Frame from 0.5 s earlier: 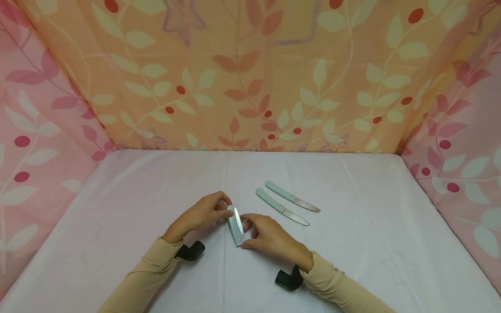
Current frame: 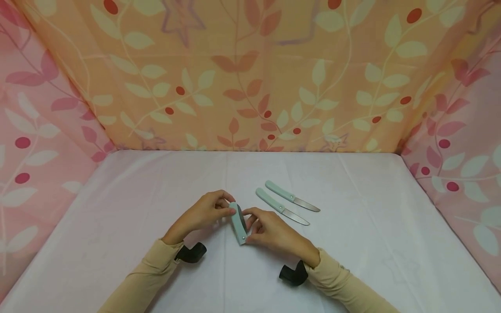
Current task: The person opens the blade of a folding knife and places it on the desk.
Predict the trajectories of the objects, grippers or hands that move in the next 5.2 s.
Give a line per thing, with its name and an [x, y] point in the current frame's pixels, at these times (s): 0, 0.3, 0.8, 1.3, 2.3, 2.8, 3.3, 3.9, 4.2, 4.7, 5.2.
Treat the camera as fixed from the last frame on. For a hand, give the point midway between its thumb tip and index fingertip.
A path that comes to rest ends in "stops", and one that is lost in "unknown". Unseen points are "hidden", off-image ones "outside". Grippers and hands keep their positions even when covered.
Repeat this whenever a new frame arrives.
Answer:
mint green folding knife: [240, 227] [244, 222] [249, 226] [251, 230] [249, 229] [250, 230] [253, 238] [251, 235] [249, 232] [248, 225] [248, 221]
left hand: [233, 208] [237, 205] [243, 209] [245, 213] [241, 212] [243, 216] [246, 227] [243, 224] [241, 221] [237, 211] [236, 205]
right hand: [241, 229] [245, 220] [248, 216] [250, 217] [255, 213] [253, 213] [251, 218] [254, 217] [256, 215] [264, 208] [272, 213]

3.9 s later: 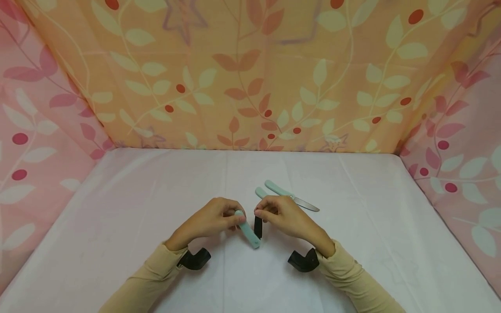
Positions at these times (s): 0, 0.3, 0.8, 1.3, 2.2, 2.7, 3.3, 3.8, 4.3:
mint green folding knife: [251, 235] [250, 231] [248, 224] [248, 221] [250, 213] [252, 214] [256, 215] [263, 220] [264, 222]
left hand: [244, 223] [241, 220] [237, 210] [236, 205] [235, 196] [236, 195] [239, 195] [244, 201] [243, 205]
right hand: [254, 216] [256, 214] [264, 208] [272, 213] [280, 230] [274, 241] [278, 238] [286, 238] [287, 239]

